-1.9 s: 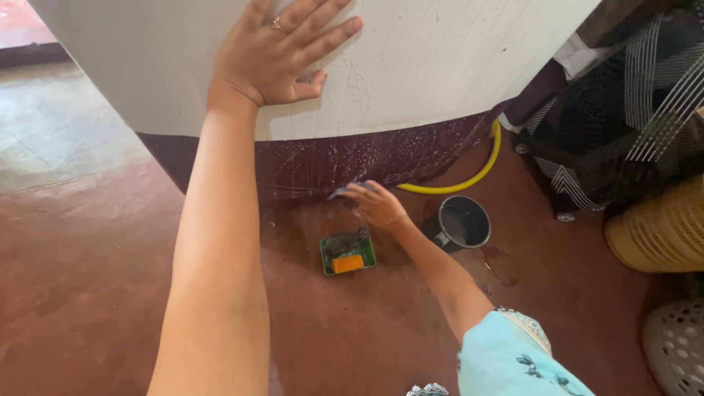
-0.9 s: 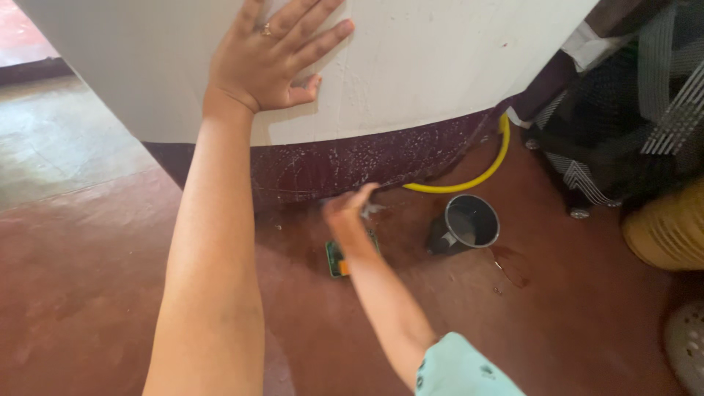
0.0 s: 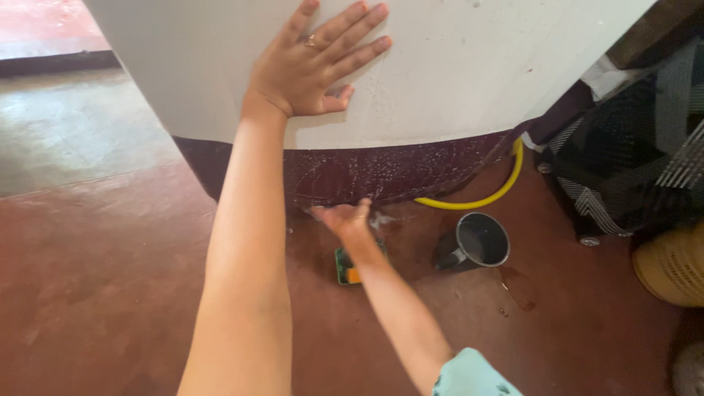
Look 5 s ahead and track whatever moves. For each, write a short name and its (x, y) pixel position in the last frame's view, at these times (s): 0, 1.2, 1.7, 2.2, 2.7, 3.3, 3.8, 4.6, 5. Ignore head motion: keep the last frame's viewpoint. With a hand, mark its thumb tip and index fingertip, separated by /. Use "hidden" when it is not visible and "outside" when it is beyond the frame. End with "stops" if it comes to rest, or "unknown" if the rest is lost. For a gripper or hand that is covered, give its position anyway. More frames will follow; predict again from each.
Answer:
small blue scrub pad: (316, 210) (496, 164) (553, 43) outside outside (413, 237) (412, 275) stops
left hand: (344, 87)/(378, 41) (348, 80)/(386, 37) (346, 78)/(387, 30) (348, 92)/(387, 46) (336, 149)/(367, 77) (322, 259)/(317, 209) (350, 250)/(342, 193) outside unknown
right hand: (371, 196)/(332, 188) (502, 149)/(507, 142) (483, 81)/(549, 45) (398, 39)/outside (419, 53)/outside (418, 243)/(409, 229) (452, 221)/(448, 209) unknown

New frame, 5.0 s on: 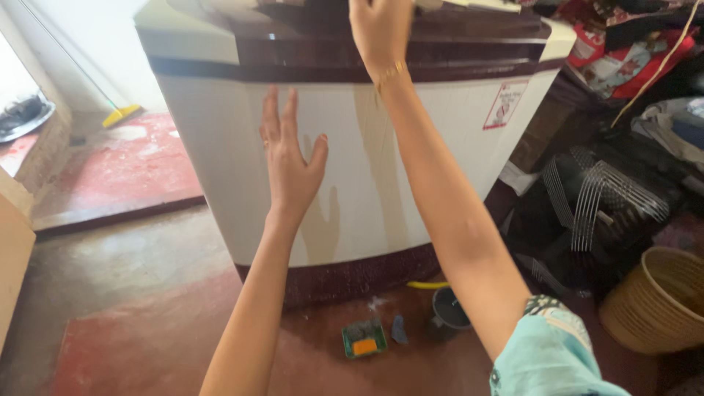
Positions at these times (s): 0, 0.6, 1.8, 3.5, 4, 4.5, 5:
dark patterned cloth: hidden (330, 208) (334, 169) (388, 161) (391, 154) (332, 149) (321, 140)
left hand: (323, 137)/(290, 87) (302, 200)/(320, 194) (275, 98)/(277, 88) (415, 113)/(398, 83) (404, 119)/(394, 79) (283, 116)/(259, 84) (219, 113)/(193, 89)

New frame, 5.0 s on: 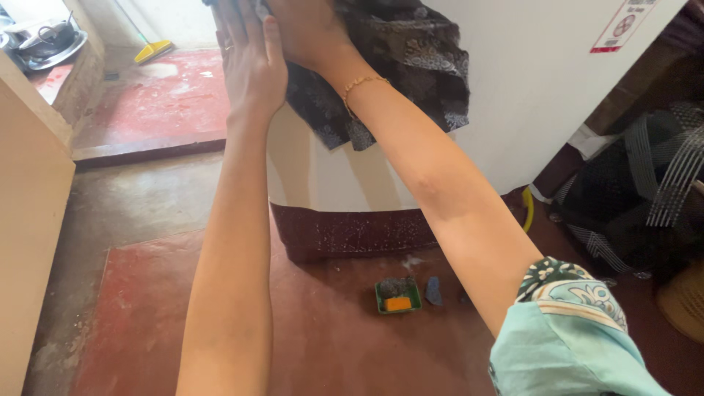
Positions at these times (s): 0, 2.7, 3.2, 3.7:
dark patterned cloth: (383, 68) (561, 105) (564, 106) (581, 127)
left hand: (270, 23)/outside (636, 26)/(607, 23) (652, 35)/(627, 31) (630, 69)/(643, 20)

